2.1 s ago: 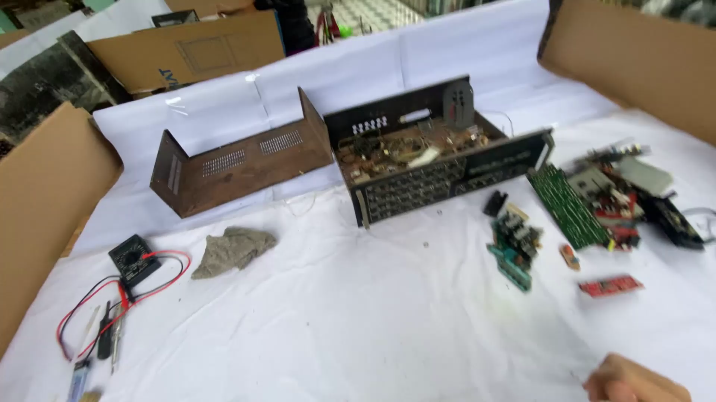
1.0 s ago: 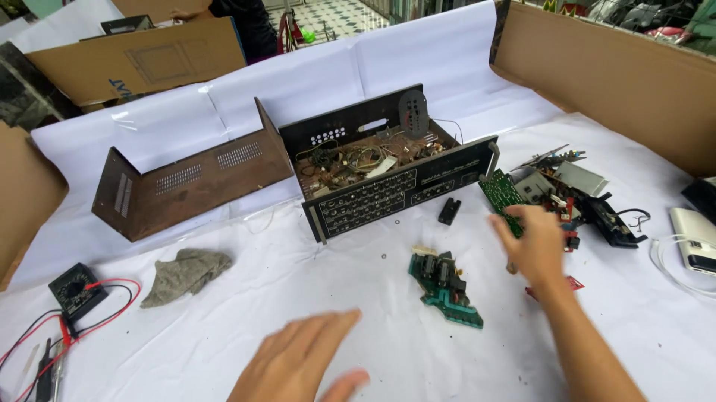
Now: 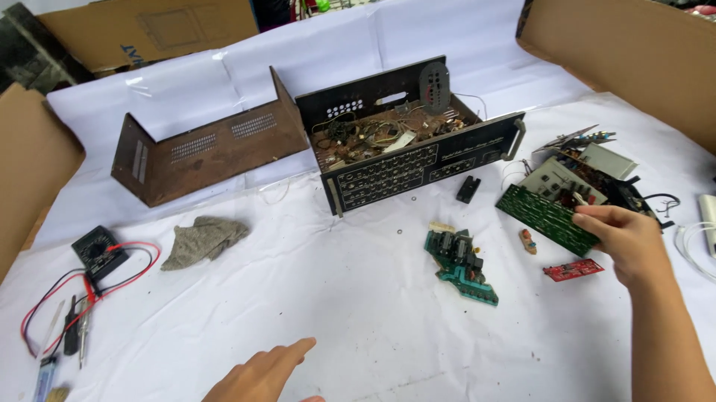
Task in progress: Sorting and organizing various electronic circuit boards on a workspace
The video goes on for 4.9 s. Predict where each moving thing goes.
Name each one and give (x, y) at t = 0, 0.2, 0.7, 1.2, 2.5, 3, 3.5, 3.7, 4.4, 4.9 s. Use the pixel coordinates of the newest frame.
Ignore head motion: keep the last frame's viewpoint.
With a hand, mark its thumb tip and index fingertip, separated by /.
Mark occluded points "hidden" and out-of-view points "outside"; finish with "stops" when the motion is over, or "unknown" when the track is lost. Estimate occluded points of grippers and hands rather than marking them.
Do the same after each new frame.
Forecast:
long brown circuit board with green underside: (547, 220) (528, 243) (362, 305) (352, 301) (322, 300) (322, 308) stops
square gray circuit board: (559, 184) (559, 184) (559, 184) (552, 195) (376, 264) (377, 265) (363, 241) (390, 267) (359, 263) (359, 263)
small red circuit board with three black knobs: (588, 202) (588, 202) (588, 202) (566, 214) (521, 250) (442, 243) (411, 272) (412, 273) stops
blue circuit board with green underside: hidden hidden hidden hidden (558, 201) (558, 201) (558, 201) (558, 201) (568, 204) (536, 230)
left hand: (328, 399)/(314, 339) (356, 360)/(358, 338) (352, 309)/(349, 286) (334, 306)/(346, 276) (322, 304)/(313, 276) (361, 294)/(361, 258) (339, 233)/(350, 240) (356, 244)/(359, 264) (362, 260)/(360, 244) (339, 334)/(338, 310)
right hand: (573, 218)/(575, 212) (558, 233)/(556, 230) (420, 338)/(414, 305) (589, 180)/(585, 192) (514, 254)/(518, 240) (467, 243)/(464, 239) (424, 265)/(420, 252) (439, 257)/(428, 246) (579, 214)/(597, 202) (519, 255)/(526, 238)

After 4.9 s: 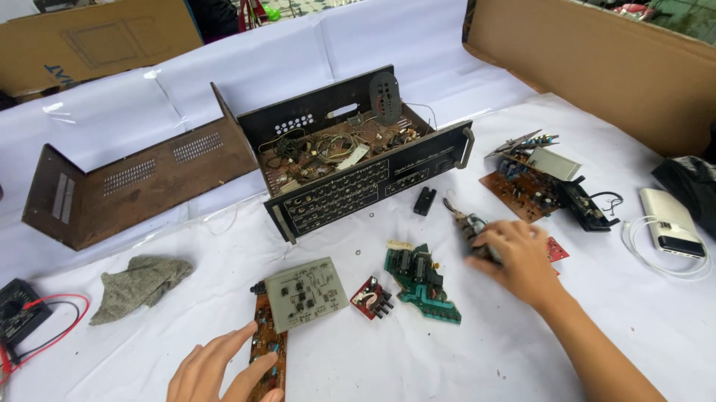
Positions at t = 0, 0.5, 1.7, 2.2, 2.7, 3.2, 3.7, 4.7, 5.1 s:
narrow jack strip board with wires: (474, 232) (460, 239) stops
blue circuit board with green underside: (486, 237) (483, 239) (430, 236) stops
circuit board with aluminum heat sink: (553, 164) (553, 164) (553, 164) (548, 160) (537, 152) (493, 211) (294, 323) (308, 313) (308, 313)
reddish-brown circuit board with three metal shafts: (524, 144) (524, 144) (524, 144) (524, 144) (506, 167) (434, 205) (454, 220) (438, 328) (439, 330)
small black plastic cover: (425, 201) (425, 201) (425, 201) (425, 201) (425, 201) (425, 201) (425, 201) (418, 179) (436, 177)
small gray-brown circuit board with green underside: hidden hidden hidden hidden (483, 165) (458, 171) (465, 174) stops
left hand: (281, 382)/(283, 351) (268, 385)/(260, 342) outside/(322, 371) unknown
right hand: (472, 263)/(478, 244) (481, 264)/(488, 240) (463, 224)/(458, 203) (552, 174)/(561, 155) (575, 166)/(571, 158) (542, 240)/(543, 235) (330, 357)/(317, 340) (462, 339)/(447, 299) (501, 309)/(487, 289)

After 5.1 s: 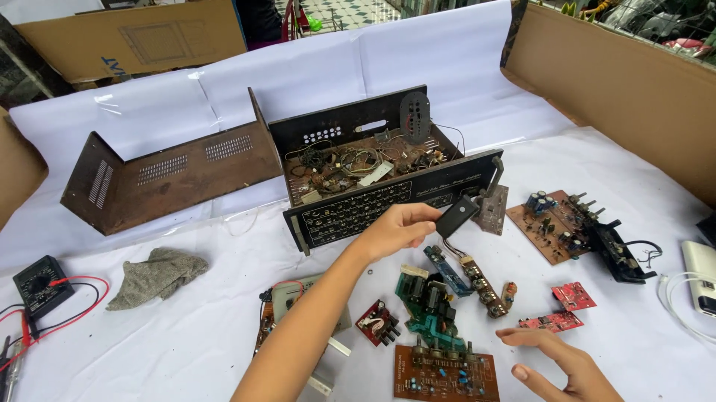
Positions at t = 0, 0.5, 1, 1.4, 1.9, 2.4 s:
small gray-brown circuit board with green underside: (491, 209) (491, 209) (488, 206) (487, 209) (498, 204) (514, 278)
left hand: (433, 227)/(447, 221) (386, 169)/(372, 142) (343, 336)/(349, 310) (313, 377)/(327, 345) (304, 379)/(306, 329) outside/(327, 355)
right hand: (514, 366)/(501, 340) (525, 271)/(521, 279) (473, 220)/(498, 231) (474, 224)/(499, 222) (508, 210)/(509, 217) (561, 292)/(554, 276)

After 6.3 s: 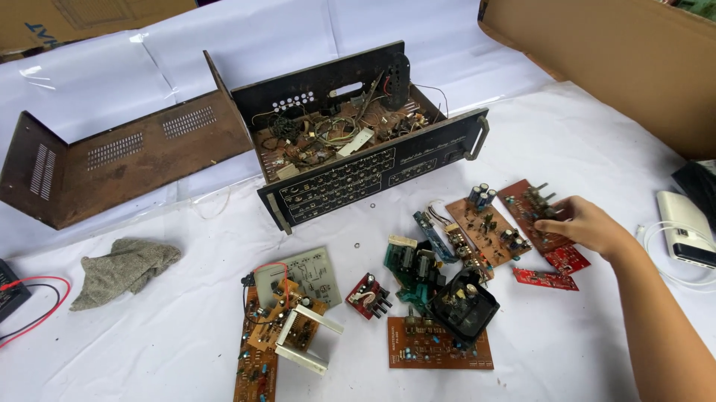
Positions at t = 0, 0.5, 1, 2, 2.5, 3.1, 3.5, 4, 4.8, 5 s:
orange-brown circuit board with large capacitors: (488, 227) (486, 226) (506, 210) outside outside outside outside outside outside outside
reddish-brown circuit board with three metal shafts: (535, 214) (558, 226) (558, 226) (558, 226) (555, 220) (528, 349) (535, 359) (514, 365) stops
right hand: (536, 224)/(550, 215) (502, 239)/(513, 235) (526, 223)/(518, 223) (575, 271)/(600, 243) (550, 231)/(587, 207) (537, 367)/(573, 334) (524, 371)/(570, 348) outside outside/(417, 398) outside/(418, 397)

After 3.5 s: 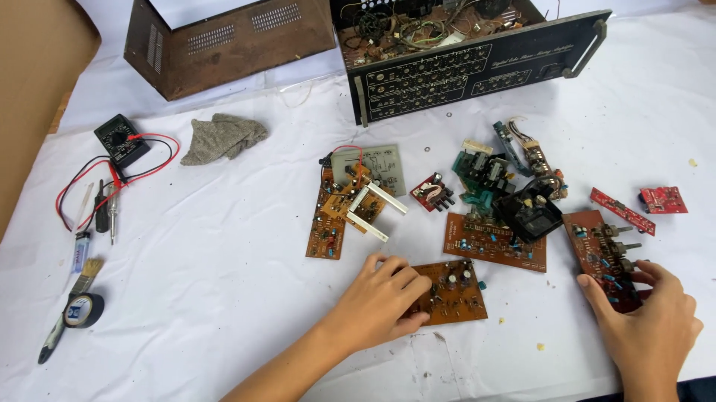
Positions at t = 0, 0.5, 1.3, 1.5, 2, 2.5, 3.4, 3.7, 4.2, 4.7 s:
orange-brown circuit board with large capacitors: (439, 294) (439, 294) (443, 294) (444, 295) (470, 280) (451, 238) (414, 174) (430, 173) (440, 166) (424, 167)
reddish-brown circuit board with three metal shafts: (603, 260) (590, 242) stops
left hand: (427, 320)/(421, 289) (426, 311)/(423, 288) (450, 283)/(441, 280) (448, 286)/(439, 278) (456, 273)/(451, 264) (396, 208)/(401, 175) (385, 147)/(354, 133) (382, 138)/(362, 119) (390, 128)/(370, 117) (377, 125)/(361, 113)
right hand: (583, 277)/(639, 267) (465, 326)/(478, 282) (462, 313)/(472, 276) (462, 312)/(473, 275) (473, 299)/(463, 282) (489, 217)/(489, 249) (443, 126)/(457, 164) (463, 118)/(447, 148) (472, 112)/(457, 141) (451, 133)/(433, 143)

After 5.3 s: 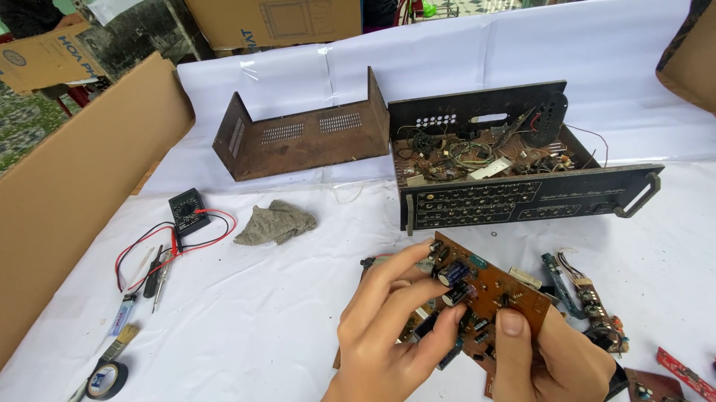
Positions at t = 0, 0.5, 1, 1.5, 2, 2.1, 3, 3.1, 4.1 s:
orange-brown circuit board with large capacitors: (483, 309) (480, 308) (489, 311) (481, 318) (476, 321) (477, 320) (460, 325) (457, 327) (513, 312)
left hand: (454, 303)/(443, 288) (452, 301)/(445, 288) (446, 304)/(459, 279) (421, 293)/(428, 272) (429, 296)/(428, 285) (427, 295)/(427, 284) (420, 296)/(404, 246) (420, 295)/(397, 250) outside/(487, 306)
right hand: (516, 302)/(495, 303) (516, 301)/(499, 302) (525, 283)/(538, 336) (526, 277)/(528, 262) (520, 280)/(489, 266) (518, 278)/(488, 264) (496, 298)/(479, 318) (493, 300)/(478, 316) (558, 280)/(547, 253)

